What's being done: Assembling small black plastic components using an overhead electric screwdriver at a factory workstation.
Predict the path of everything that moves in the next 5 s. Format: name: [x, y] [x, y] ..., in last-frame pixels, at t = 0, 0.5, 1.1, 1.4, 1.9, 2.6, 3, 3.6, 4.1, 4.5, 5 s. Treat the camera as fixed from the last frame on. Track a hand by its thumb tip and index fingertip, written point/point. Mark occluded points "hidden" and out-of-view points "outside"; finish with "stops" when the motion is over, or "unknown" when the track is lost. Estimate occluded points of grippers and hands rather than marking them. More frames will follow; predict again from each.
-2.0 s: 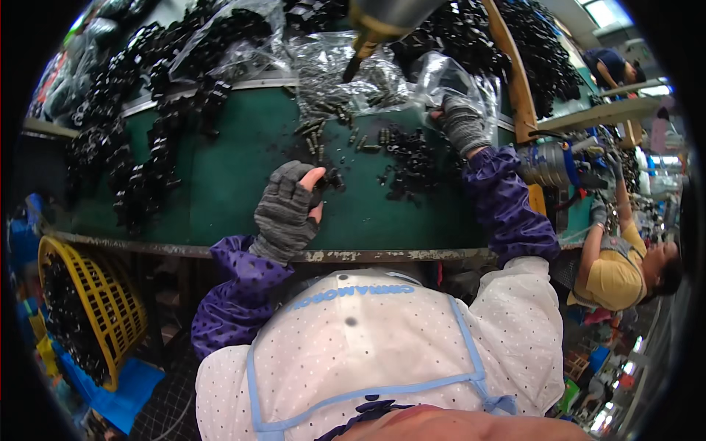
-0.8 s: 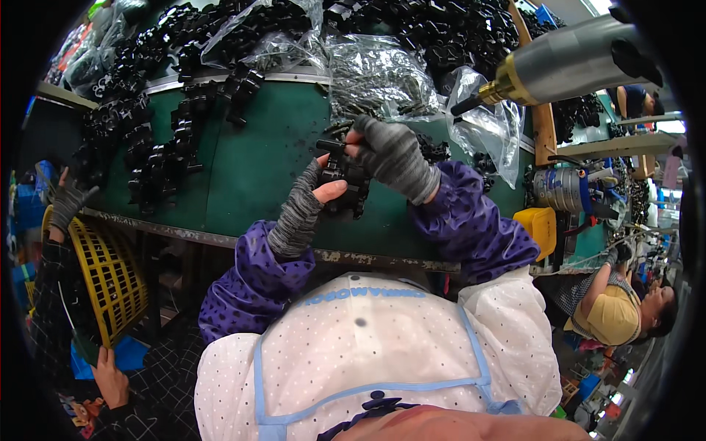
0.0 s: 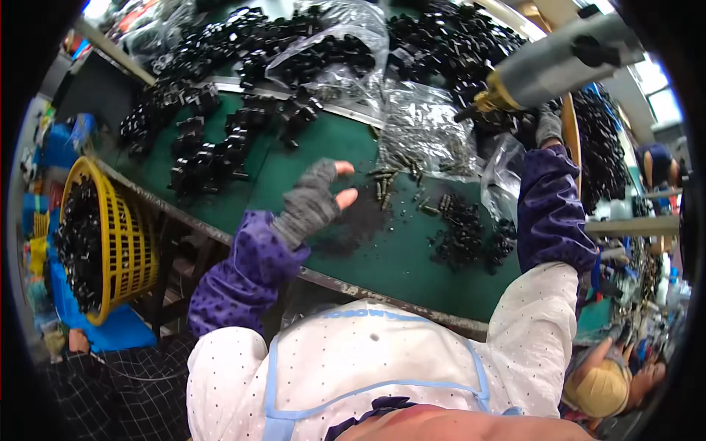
silver electric screwdriver: [557, 64] [557, 64] [557, 64] [557, 64] [533, 59] [512, 114] [502, 112] [586, 107] stops
black plastic clamp assembly: [297, 115] [317, 153] [355, 210] [365, 212] [388, 211] [385, 205] [396, 209] [375, 228] stops
left hand: [345, 186]/[345, 162] [307, 145]/[306, 132] [344, 226]/[355, 187] [363, 222]/[369, 182] [380, 214]/[384, 175] [380, 208]/[385, 168] [386, 211]/[395, 169] [361, 238]/[377, 214] [364, 240]/[386, 219] [365, 239]/[387, 220] [361, 238]/[380, 205]
right hand: [526, 104]/[525, 101] [469, 163]/[465, 152] [402, 200]/[391, 184] [379, 214]/[379, 198] [561, 73]/[553, 19] [505, 137]/[489, 76] [520, 123]/[487, 58] [422, 223]/[418, 213] [401, 217]/[397, 206] [392, 214]/[388, 204] [474, 183]/[483, 179]

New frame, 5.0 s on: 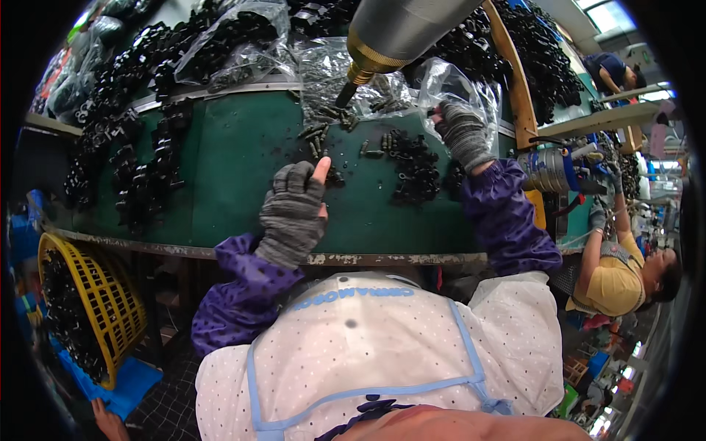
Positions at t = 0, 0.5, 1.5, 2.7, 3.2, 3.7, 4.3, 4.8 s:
silver electric screwdriver: [406, 20] [406, 20] [406, 20] [406, 20] [406, 20] [406, 20] outside [442, 50]
black plastic clamp assembly: hidden hidden hidden [146, 186] [269, 176] [308, 187] [331, 168] [339, 165]
left hand: [318, 200]/[327, 160] [327, 206]/[312, 168] [318, 186]/[328, 161] [193, 138]/[169, 122] [263, 177]/[256, 152] [301, 207]/[305, 159] [326, 177]/[323, 133] [336, 171]/[330, 126]
right hand: [425, 120]/[434, 115] [439, 120]/[441, 111] [329, 157]/[326, 144] [487, 32]/[485, 32] [374, 144]/[370, 131] [325, 184]/[318, 172] outside [450, 50]/[380, 1]

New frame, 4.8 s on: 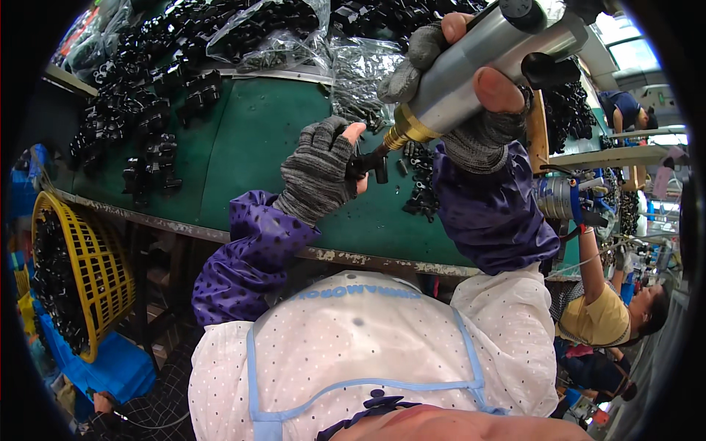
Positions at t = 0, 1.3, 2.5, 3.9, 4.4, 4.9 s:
silver electric screwdriver: [474, 68] [517, 30] stops
black plastic clamp assembly: [363, 165] [342, 183] [343, 187] [344, 181] hidden hidden
black plastic clamp assembly: [162, 161] [162, 161] [162, 161] [162, 161] [162, 161] [216, 163]
left hand: [356, 171]/[358, 126] [328, 195]/[343, 171] [321, 194]/[343, 165] [330, 172]/[340, 161] [228, 141]/[219, 115] [212, 156]/[209, 132]
right hand: [508, 79]/[449, 17] [360, 165]/[359, 160] [471, 160]/[476, 151] [356, 159]/[365, 136] [487, 70]/[482, 71] [499, 80]/[497, 78]

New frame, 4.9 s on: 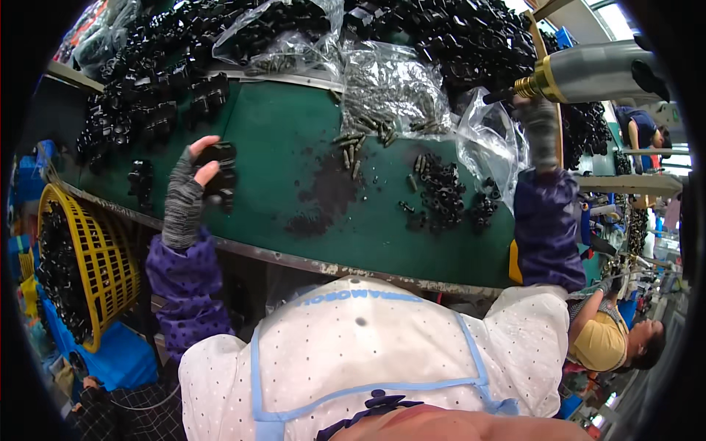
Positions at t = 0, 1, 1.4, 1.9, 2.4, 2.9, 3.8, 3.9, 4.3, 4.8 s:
silver electric screwdriver: [596, 73] [596, 73] [596, 73] [498, 81] [496, 79] [519, 78] stops
black plastic clamp assembly: [218, 174] [346, 197] [350, 199] [361, 192] [355, 197] [343, 208] [334, 202] [338, 201] [342, 196] [352, 214]
left hand: [215, 166]/[212, 140] [338, 206]/[347, 161] [343, 201]/[348, 159] [352, 192]/[359, 146] [347, 196]/[354, 150] [327, 215]/[341, 191] [326, 217]/[348, 200] [328, 216]/[350, 200] [325, 209]/[333, 173] [340, 206]/[357, 182]
right hand: [518, 94]/[516, 91] [365, 193]/[363, 177] [528, 77]/[610, 104] [541, 108]/[472, 25] [586, 113]/[467, 48] [389, 198]/[388, 189] [355, 208]/[349, 192] [357, 213]/[350, 194] [476, 192]/[484, 181] [358, 180]/[360, 165]

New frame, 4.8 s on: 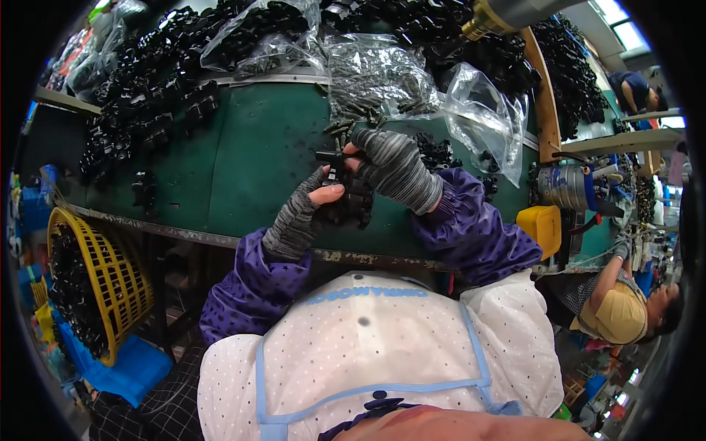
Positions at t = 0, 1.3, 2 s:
black plastic clamp assembly: [143, 190] [143, 190] [235, 174]
left hand: [335, 187]/[351, 164] [286, 177]/[289, 156] [224, 175]/[225, 150]
right hand: [352, 162]/[352, 148] [466, 49]/[462, 42] [445, 99]/[438, 92]

